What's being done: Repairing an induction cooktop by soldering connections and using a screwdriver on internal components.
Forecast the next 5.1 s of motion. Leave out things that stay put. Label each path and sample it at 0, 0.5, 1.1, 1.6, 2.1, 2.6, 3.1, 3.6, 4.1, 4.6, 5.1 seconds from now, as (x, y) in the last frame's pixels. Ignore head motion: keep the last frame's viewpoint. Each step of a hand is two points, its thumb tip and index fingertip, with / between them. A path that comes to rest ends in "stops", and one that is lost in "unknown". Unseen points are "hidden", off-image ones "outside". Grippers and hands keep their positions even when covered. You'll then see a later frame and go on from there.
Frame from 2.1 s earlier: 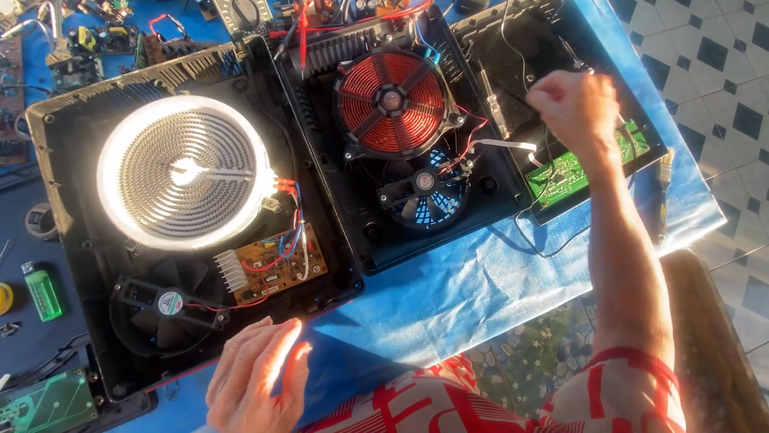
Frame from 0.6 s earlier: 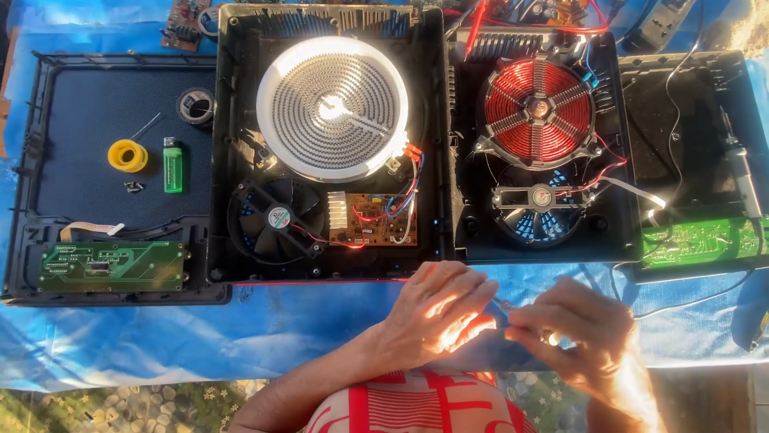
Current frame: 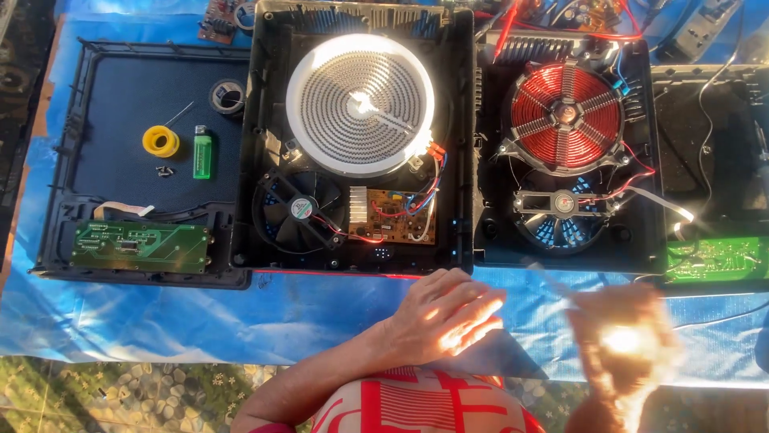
clear-handled tester screwdriver: (574, 295) (638, 279) (701, 305) outside outside outside (621, 209) (592, 204) (588, 205) (580, 202) (585, 180)
left hand: (501, 314)/(499, 297) (129, 215)/(70, 193) (54, 231)/(56, 241) unknown
right hand: (576, 310)/(588, 304) (689, 296)/(702, 308) (754, 302)/(757, 297) outside outside outside (602, 218)/(606, 198) (580, 197)/(592, 193) (577, 200)/(585, 197) (572, 202)/(567, 194) (578, 173)/(582, 171)

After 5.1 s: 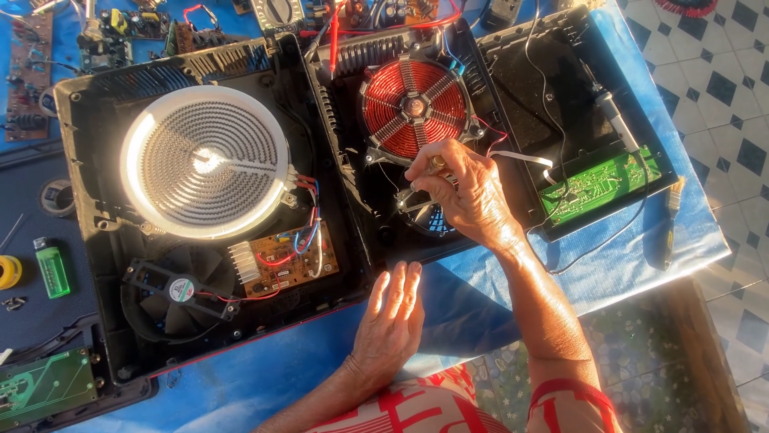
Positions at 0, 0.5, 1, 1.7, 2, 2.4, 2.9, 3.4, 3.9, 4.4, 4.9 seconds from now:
clear-handled tester screwdriver: (424, 176) (416, 164) (429, 189) (434, 183) (431, 188) (444, 171) (344, 189) (185, 243) (59, 274) (35, 282) (48, 256)
left hand: (415, 306)/(419, 288) (415, 301)/(421, 282) (416, 301)/(421, 283) (419, 300)/(417, 288) (419, 301)/(421, 285) (419, 301)/(420, 274) (384, 327)/(385, 321) (71, 324)/(67, 305) (80, 287)/(82, 267) (96, 270)/(77, 269) (100, 260)/(76, 259)
right hand: (415, 171)/(419, 167) (407, 164)/(417, 139) (391, 172)/(408, 166) (395, 181)/(389, 162) (393, 186)/(392, 168) (426, 162)/(431, 160) (378, 159)/(380, 147) (186, 259)/(165, 239) (33, 283)/(11, 273) (19, 295)/outside (32, 269)/(25, 253)

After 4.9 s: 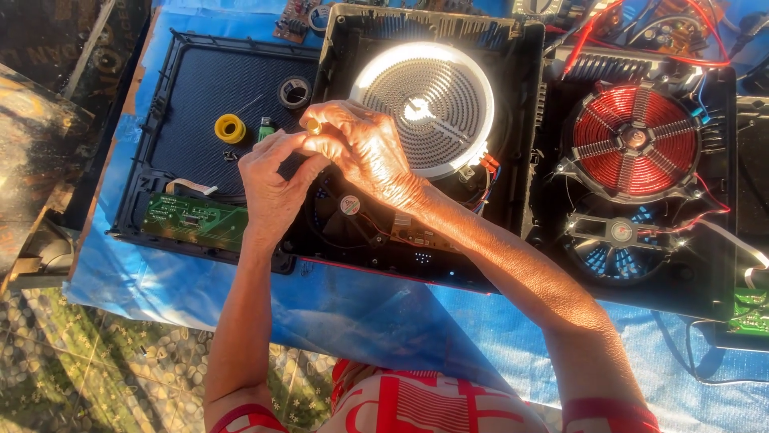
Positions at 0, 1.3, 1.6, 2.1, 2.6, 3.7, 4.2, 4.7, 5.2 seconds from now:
clear-handled tester screwdriver: (315, 132) (333, 136) (332, 140) (319, 144) (307, 137) (285, 139) (289, 141) (292, 133) (297, 133)
left hand: (326, 152)/(314, 144) (297, 181)/(316, 175) (297, 182)/(314, 175) (299, 184)/(315, 177) (300, 183)/(314, 176) (304, 160)/(307, 162) (313, 167)/(306, 166) (318, 165)/(310, 174) (317, 169)/(309, 174)
right hand: (303, 137)/(304, 123) (326, 119)/(336, 109) (323, 118)/(341, 113) (299, 146)/(319, 134) (294, 140)/(299, 131) (297, 136)/(276, 128) (273, 145)/(259, 115) (282, 130)/(269, 118) (286, 139)/(279, 114)

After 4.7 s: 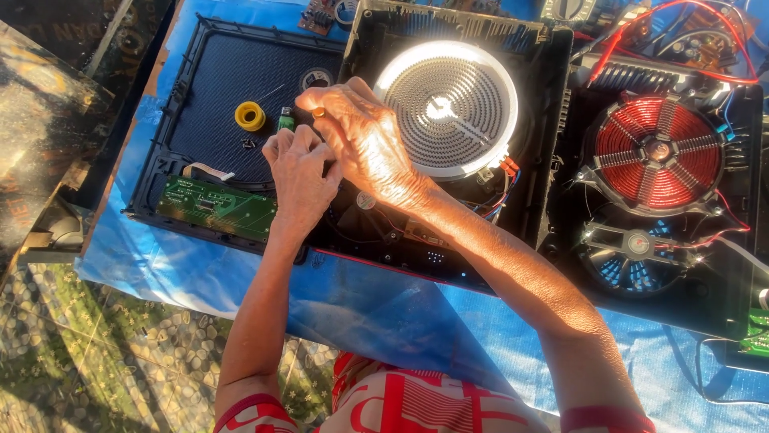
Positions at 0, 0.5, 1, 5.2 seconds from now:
yellow solder wire spool: (250, 115) (250, 115) (250, 115) (226, 83)
left hand: (338, 158)/(330, 166) (336, 162)/(328, 167) (338, 159)/(332, 161) (227, 86)/(217, 82)

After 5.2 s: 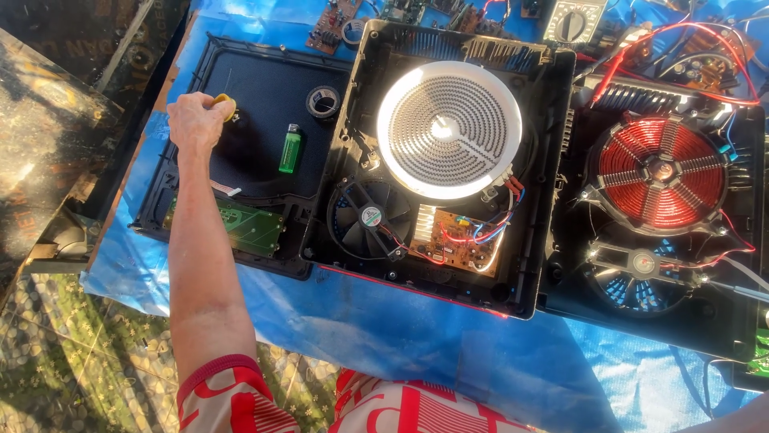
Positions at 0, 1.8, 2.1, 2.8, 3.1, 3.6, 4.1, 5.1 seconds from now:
clear-handled tester screwdriver: hidden hidden hidden (558, 218) (425, 184) (468, 195) (470, 204) (497, 214)
yellow solder wire spool: (225, 107) (230, 111) (221, 123) stops
left hand: (226, 108)/(217, 104) (236, 118)/(224, 105) (198, 85)/(166, 63) (141, 229)/(120, 217) (229, 211)/(227, 201) (339, 185)/(335, 181) (339, 183)/(329, 184) (249, 128)/(259, 137)

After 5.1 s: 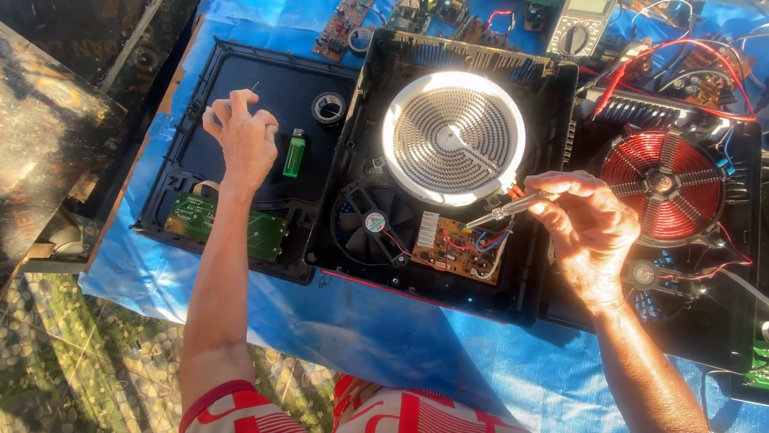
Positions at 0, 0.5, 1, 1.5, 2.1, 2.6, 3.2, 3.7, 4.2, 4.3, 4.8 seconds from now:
clear-handled tester screwdriver: (512, 208) (507, 209) (418, 204) (413, 238) (418, 247) (410, 241) (395, 246) (393, 247) (394, 258) (396, 257) (404, 252)
left hand: (264, 124)/(273, 133) (265, 114)/(262, 109) (361, 202)/(375, 198) (382, 247)/(389, 242) (407, 258)/(406, 249) (409, 257)/(403, 255) (406, 254)/(390, 258) (404, 248)/(385, 265) (406, 254)/(390, 263) (403, 250)/(386, 261) (409, 256)/(390, 263)
right hand: (538, 204)/(560, 192) (533, 208)/(557, 188) (427, 207)/(427, 188) (407, 230)/(408, 215) (407, 242)/(408, 232) (402, 246)/(406, 226) (382, 250)/(374, 233) (380, 259)/(378, 222) (375, 262)/(369, 256) (379, 264)/(373, 250) (390, 257)/(378, 243)

